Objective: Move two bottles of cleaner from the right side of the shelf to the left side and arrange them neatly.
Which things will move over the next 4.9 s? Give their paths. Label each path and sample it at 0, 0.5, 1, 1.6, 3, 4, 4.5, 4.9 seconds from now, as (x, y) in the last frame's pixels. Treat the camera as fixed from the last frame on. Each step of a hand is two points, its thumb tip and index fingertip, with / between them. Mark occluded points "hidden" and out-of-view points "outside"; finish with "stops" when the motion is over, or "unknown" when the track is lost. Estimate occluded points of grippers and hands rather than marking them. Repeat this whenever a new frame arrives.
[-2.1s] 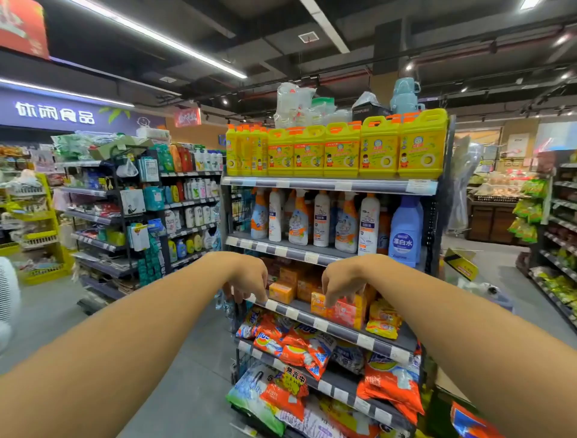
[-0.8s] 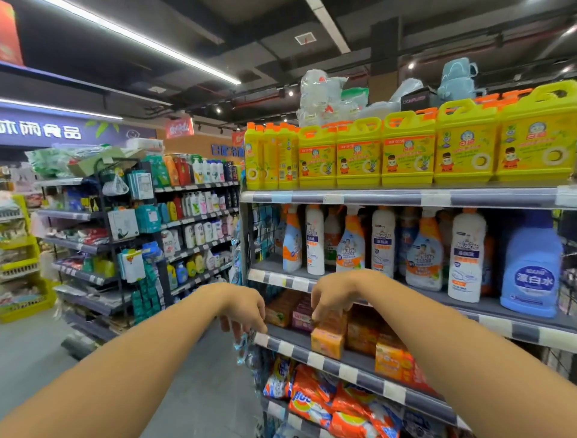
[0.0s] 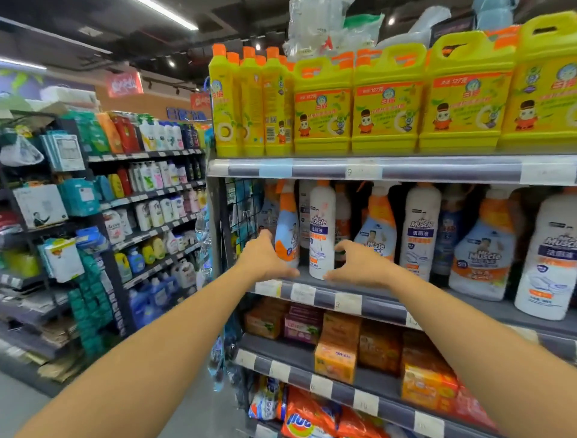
blue and orange spray bottle: (287, 229) (288, 224) (285, 230) (263, 225) (267, 218) stops
tall white toilet cleaner bottle: (322, 228) (322, 229) (326, 231) (311, 229) (307, 226) (304, 217) (307, 217) (302, 217)
left hand: (300, 271)/(276, 243) (308, 251)/(279, 231) (295, 245)/(280, 240) (266, 237)/(260, 221) (284, 240)/(254, 214) (268, 278)/(274, 255) stops
right hand: (322, 275)/(334, 248) (307, 246)/(329, 236) (307, 251)/(325, 241) (296, 249)/(307, 237) (292, 250)/(300, 236) (292, 238)/(301, 227) (297, 246)/(310, 239) (294, 255)/(306, 248)

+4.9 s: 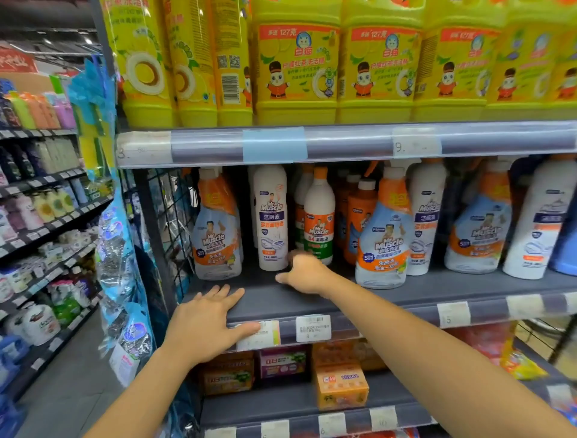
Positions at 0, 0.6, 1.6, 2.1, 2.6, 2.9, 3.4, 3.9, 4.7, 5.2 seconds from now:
blue and orange spray bottle: (386, 228) (386, 228) (386, 230) (337, 237) (234, 242) (212, 245) (215, 243) (216, 237) stops
tall white toilet cleaner bottle: (425, 214) (425, 214) (428, 217) (412, 220) (318, 232) (296, 233) (299, 229) (288, 230) (286, 231) (276, 228)
left hand: (258, 323)/(244, 281) (374, 299)/(359, 270) (416, 265)/(381, 247) (355, 269)/(335, 247) (256, 278)/(239, 256) (231, 282)/(215, 256) (232, 281)/(217, 254) (260, 274)/(183, 253) (246, 275)/(185, 249) (250, 278)/(187, 250)
right hand: (277, 274)/(285, 259) (430, 293)/(425, 260) (412, 242)/(421, 228) (391, 243)/(397, 228) (303, 259)/(306, 239) (282, 260)/(286, 241) (284, 257)/(289, 238) (275, 259)/(281, 238) (278, 285)/(283, 256) (271, 278)/(278, 255)

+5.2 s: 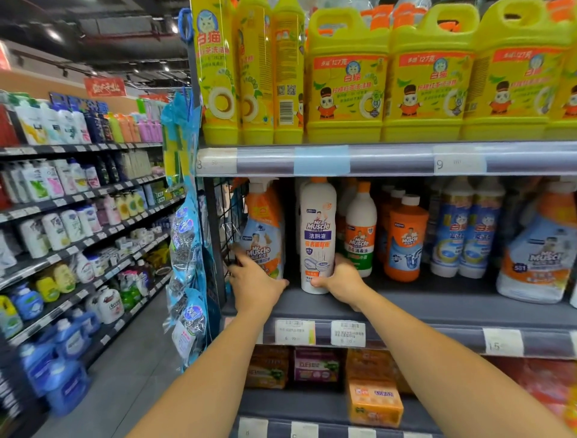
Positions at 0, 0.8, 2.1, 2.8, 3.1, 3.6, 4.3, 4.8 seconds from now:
blue and orange spray bottle: (540, 246) (540, 246) (540, 246) (531, 245) (528, 247) (452, 249) (294, 251) (256, 250)
tall white toilet cleaner bottle: outside outside outside outside outside (557, 247) (382, 245) (335, 243)
left hand: (291, 280)/(238, 249) (294, 295)/(257, 279) outside/(527, 266) (556, 281)/(523, 252) (551, 273)/(517, 246) (469, 273)/(447, 248) (307, 278)/(289, 256) (267, 277)/(259, 254)
right hand: (310, 282)/(318, 261) (340, 299)/(344, 275) outside outside outside (534, 280)/(536, 263) (368, 279)/(375, 257) (321, 277)/(329, 257)

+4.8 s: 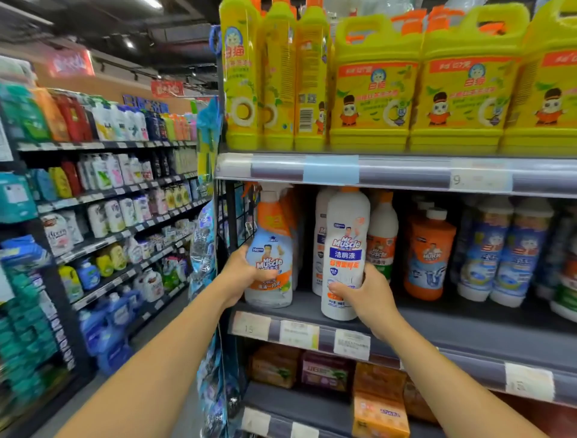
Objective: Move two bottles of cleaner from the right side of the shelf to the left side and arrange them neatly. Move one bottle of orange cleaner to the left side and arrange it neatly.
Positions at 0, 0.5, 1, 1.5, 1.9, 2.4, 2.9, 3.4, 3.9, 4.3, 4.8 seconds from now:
tall white toilet cleaner bottle: (345, 252) (356, 254) (353, 254) (352, 253) (331, 250) (328, 248) (332, 256) stops
white bottle with orange and green label: (567, 275) (567, 275) (567, 275) (567, 275) (567, 275) (567, 275) (567, 275) (567, 275) (567, 275) (567, 275) outside
left hand: (277, 278)/(272, 254) (280, 278)/(252, 252) (295, 286)/(245, 250) (297, 319)/(278, 296) (312, 336)/(300, 314) (312, 336)/(299, 315) (313, 334)/(302, 308) (462, 405)/(444, 351) outside outside outside/(547, 262)
right hand: (329, 284)/(339, 265) (337, 286)/(349, 269) (337, 286)/(349, 270) (337, 306)/(347, 279) (317, 299)/(333, 275) (319, 304)/(333, 283) (337, 324)/(348, 296) (572, 424)/(558, 368) outside outside outside

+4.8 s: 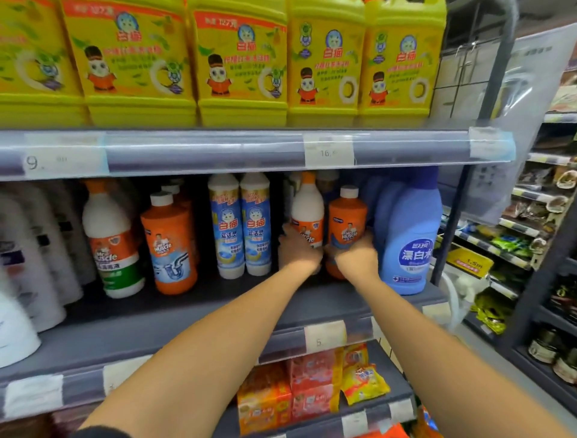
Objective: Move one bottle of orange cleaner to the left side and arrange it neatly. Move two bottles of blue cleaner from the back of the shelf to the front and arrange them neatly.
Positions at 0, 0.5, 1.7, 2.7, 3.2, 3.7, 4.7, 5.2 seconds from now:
white bottle with orange and green label: (307, 221) (301, 230) (82, 265) (85, 262) stops
orange drain cleaner bottle: (346, 231) (346, 233) (172, 266) (160, 266) stops
left hand: (322, 249)/(287, 227) (324, 248)/(297, 239) (120, 292)/(91, 278) (124, 314)/(89, 292) (125, 313)/(91, 292) (135, 335)/(101, 351) (326, 311)/(302, 284) (323, 246)/(298, 228)
right hand: (326, 245)/(353, 237) (327, 247)/(346, 239) (146, 286)/(180, 263) (138, 318)/(176, 285) (137, 317)/(178, 284) (233, 331)/(244, 317) (351, 300)/(351, 270) (321, 241)/(327, 229)

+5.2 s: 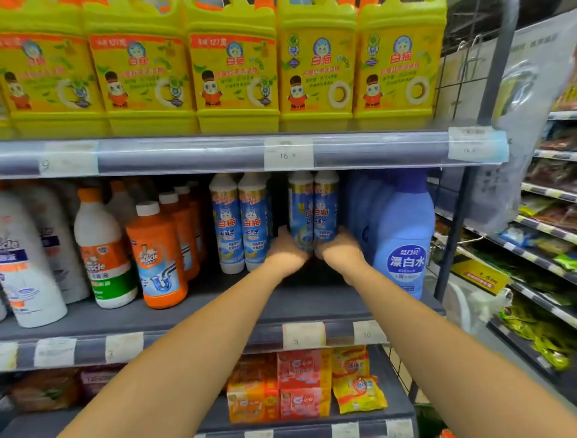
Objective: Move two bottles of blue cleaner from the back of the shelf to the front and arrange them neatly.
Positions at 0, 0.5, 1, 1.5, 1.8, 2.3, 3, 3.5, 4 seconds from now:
slim white bottle with blue label: (301, 214) (302, 215) (302, 216) (292, 232) (258, 237) (217, 236) (220, 234) (221, 230) (223, 228)
slim white bottle with blue label: (325, 213) (326, 215) (327, 216) (322, 230) (289, 235) (258, 231) (261, 230) (255, 228) (256, 227)
left hand: (315, 248)/(294, 230) (316, 232)/(294, 214) (319, 233)/(298, 220) (306, 251)/(291, 229) (277, 262)/(260, 235) (236, 257)/(214, 233) (239, 280)/(215, 260) (234, 277)/(227, 258) (241, 273)/(219, 254)
right hand: (314, 243)/(323, 232) (314, 227)/(317, 221) (315, 226)/(322, 218) (313, 235)/(313, 230) (274, 248)/(275, 240) (244, 250)/(257, 232) (249, 280)/(258, 266) (237, 276)/(263, 254) (241, 277)/(262, 255)

